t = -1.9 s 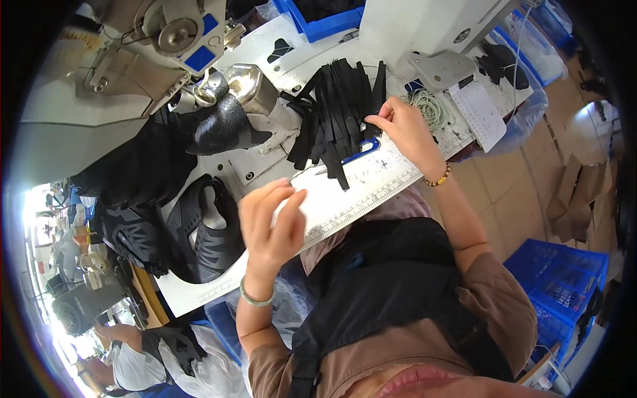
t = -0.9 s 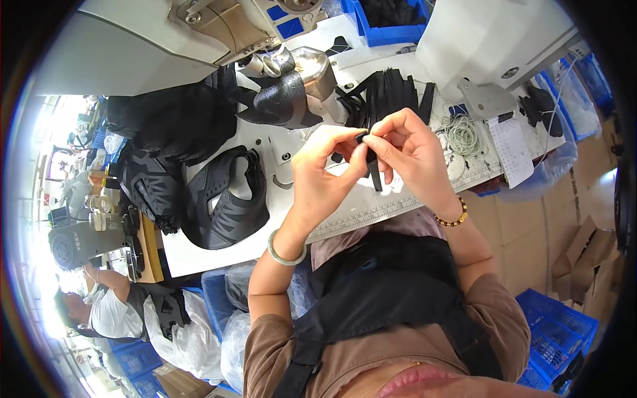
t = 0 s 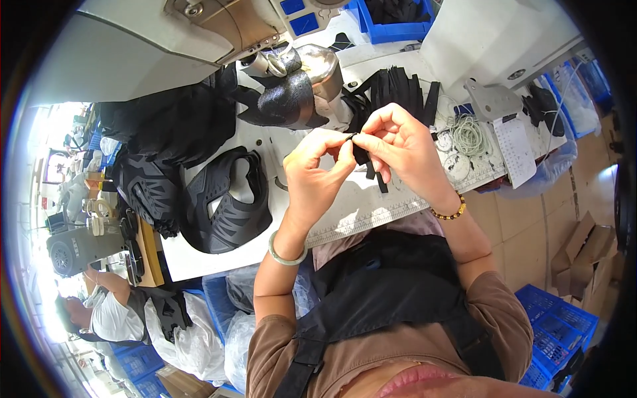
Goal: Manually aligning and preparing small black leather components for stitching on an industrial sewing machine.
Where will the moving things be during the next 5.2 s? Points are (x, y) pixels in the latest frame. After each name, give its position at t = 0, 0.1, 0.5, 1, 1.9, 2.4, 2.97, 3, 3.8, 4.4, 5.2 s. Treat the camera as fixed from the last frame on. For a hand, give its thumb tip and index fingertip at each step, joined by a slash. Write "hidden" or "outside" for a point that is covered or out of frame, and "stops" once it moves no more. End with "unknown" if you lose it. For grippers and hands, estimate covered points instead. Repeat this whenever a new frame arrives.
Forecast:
black shoe upper: (282, 99) (282, 99) (282, 99) (282, 99) (289, 115) (292, 113) (292, 114) (292, 114) (294, 108) (280, 111) (256, 140)
black webbing strip: (356, 141) (352, 140) (348, 159) (347, 145) (286, 89) (290, 87) (291, 85) (291, 85) (283, 85) hidden hidden
left hand: (349, 149)/(348, 139) (347, 147)/(344, 141) (342, 163)/(343, 160) (329, 151)/(329, 154) (268, 91)/(271, 100) (278, 91)/(278, 101) (278, 84)/(285, 80) (278, 83)/(284, 80) (274, 79)/(277, 74) (255, 89)/(261, 83) (248, 142)/(246, 135)
right hand: (361, 138)/(368, 134) (356, 138)/(365, 131) (362, 153)/(351, 127) (354, 159)/(345, 136) (323, 108)/(306, 84) (323, 108)/(304, 87) (324, 108)/(304, 86) (324, 108)/(303, 86) (324, 104)/(328, 79) (305, 117)/(313, 95) (285, 147)/(281, 114)

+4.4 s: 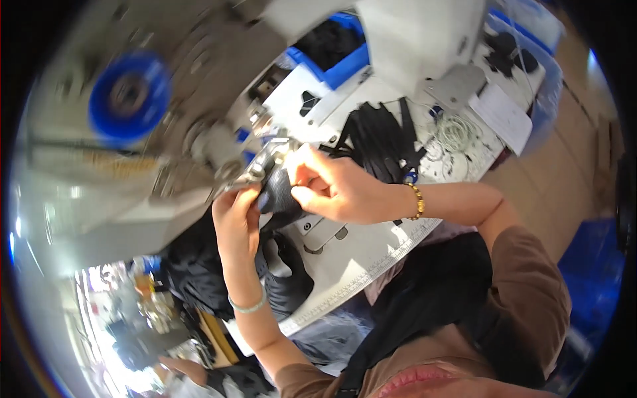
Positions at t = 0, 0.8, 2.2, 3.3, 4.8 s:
black shoe upper: (280, 197) (269, 232) (297, 286) (305, 297) (305, 285)
black webbing strip: hidden hidden (317, 285) (338, 291) (335, 291)
left hand: (252, 187)/(255, 179) (265, 232)/(261, 227) (310, 285)/(309, 274) (335, 305)/(351, 297) (338, 297)/(346, 278)
right hand: (300, 197)/(298, 176) (290, 235)/(273, 215) (356, 289)/(331, 309) (349, 295)/(336, 292) (329, 282)/(334, 275)

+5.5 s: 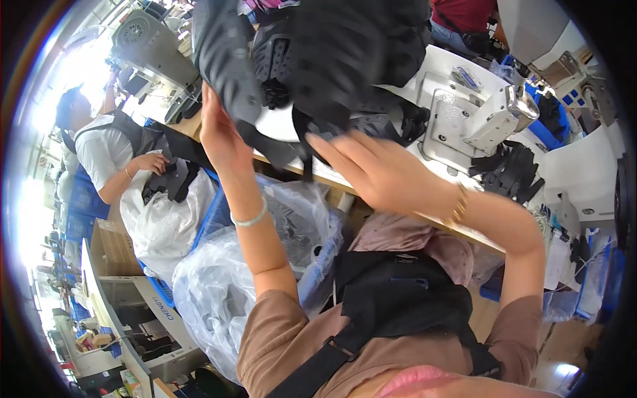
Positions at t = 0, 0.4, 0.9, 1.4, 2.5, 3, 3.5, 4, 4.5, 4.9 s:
black shoe upper: (294, 65) (281, 70) (289, 62) (296, 54) stops
black webbing strip: (308, 167) (269, 139) hidden hidden hidden hidden hidden hidden hidden hidden
black shoe upper: (388, 117) (388, 117) (388, 117) (388, 117) (419, 67) (479, 115) (490, 112) (489, 117) (480, 114) (480, 114)
left hand: (204, 97)/(214, 82) (234, 96)/(243, 95) (242, 73)/(244, 76) (392, 143)/(393, 130) (411, 112)/(418, 119) (485, 86)/(475, 103) (493, 73)/(493, 80) (498, 75)/(496, 80) (452, 167)/(457, 168) (491, 199)/(490, 203)
right hand: (356, 172)/(321, 136) (282, 148)/(284, 142) (280, 132)/(282, 118) (345, 218)/(339, 205) (455, 141)/(445, 113) (492, 121)/(484, 120) (504, 116)/(500, 118) (502, 116)/(508, 129) (527, 196)/(535, 196) (534, 188)/(531, 190)

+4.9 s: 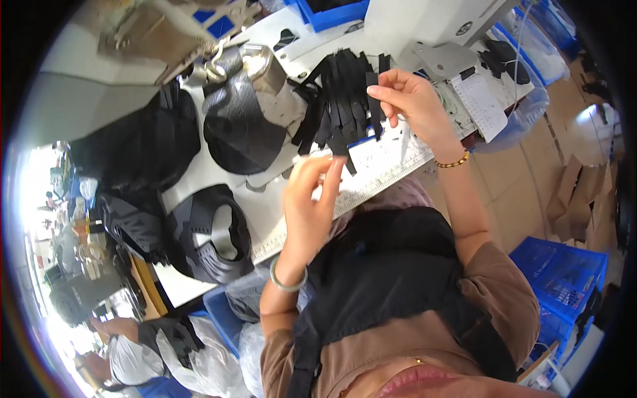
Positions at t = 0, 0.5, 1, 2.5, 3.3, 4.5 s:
black shoe upper: (239, 121) (239, 121) (239, 121) (239, 121) (253, 137) (248, 123)
black webbing strip: (374, 101) (334, 108) (342, 136) (307, 146) (224, 94) (240, 84)
left hand: (334, 166)/(340, 165) (344, 141)/(344, 143) (322, 135)/(332, 119) (288, 156)/(293, 156) (206, 102)/(212, 108) (223, 83)/(230, 82)
right hand: (373, 89)/(375, 90) (352, 106)/(340, 112) (350, 137)/(345, 131) (326, 158)/(311, 134) (265, 93)/(276, 74) (280, 110)/(253, 83)

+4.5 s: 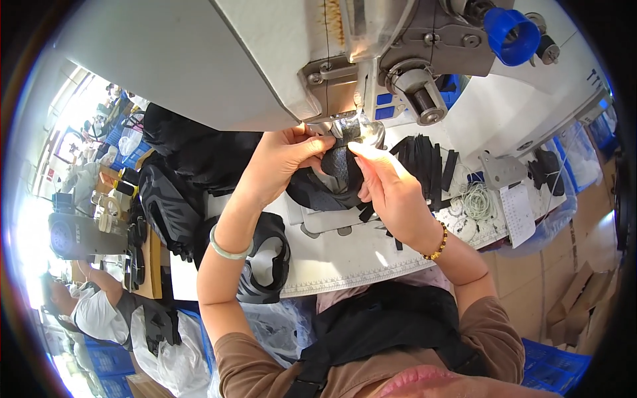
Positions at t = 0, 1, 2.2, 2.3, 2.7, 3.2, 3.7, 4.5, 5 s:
black shoe upper: (330, 177) (329, 179) (329, 191) (327, 200) (275, 242) (305, 260) (306, 251) (156, 230) (173, 212)
black webbing strip: (340, 143) (328, 144) hidden hidden (255, 236) hidden hidden hidden hidden
left hand: (327, 136)/(330, 136) (321, 134)/(326, 132) (319, 142)/(322, 142) (316, 157)/(317, 158) (240, 277)/(223, 268) (331, 261)/(335, 248) (337, 264)/(343, 256) (134, 257)/(134, 249) (157, 240)/(158, 237)
right hand: (365, 180)/(354, 149) (357, 172)/(366, 150) (359, 177)/(371, 164) (357, 178)/(364, 164) (288, 234)/(296, 213) (329, 270)/(325, 252) (374, 289)/(354, 285) (212, 294)/(199, 292) (212, 269)/(203, 260)

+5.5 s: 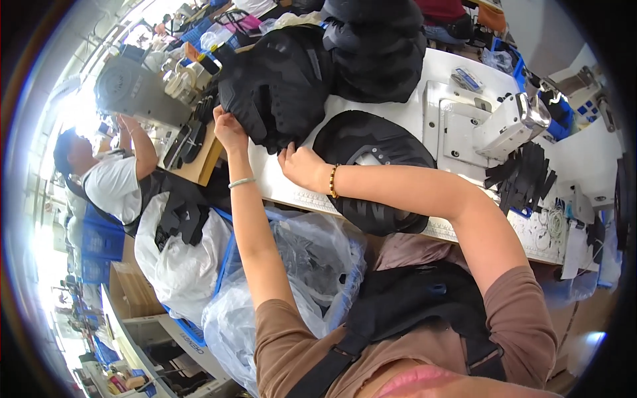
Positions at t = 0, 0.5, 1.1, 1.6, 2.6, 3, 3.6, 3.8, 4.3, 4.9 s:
black shoe upper: (276, 88) (280, 82) (294, 84) stops
black shoe upper: (374, 167) (374, 167) (395, 144) (480, 113) (493, 125) (494, 129) (500, 128) stops
black webbing strip: hidden hidden hidden hidden hidden (547, 182) (540, 192) (532, 192) (526, 190) (520, 186)
left hand: (227, 112)/(224, 105) (246, 84)/(240, 84) (401, 164)/(390, 154) (472, 106)/(450, 58) (495, 79)/(492, 79) (477, 152)/(471, 108) (492, 214)/(507, 206) (517, 189)/(542, 175) (521, 192)/(526, 180) (516, 187)/(519, 184)
right hand: (290, 165)/(286, 149) (316, 145)/(312, 140) (469, 193)/(456, 183) (518, 168)/(504, 137) (522, 126)/(518, 133) (542, 189)/(546, 184) (546, 183)/(549, 185) (536, 191)/(532, 190) (535, 189)/(532, 188) (527, 195)/(528, 182)

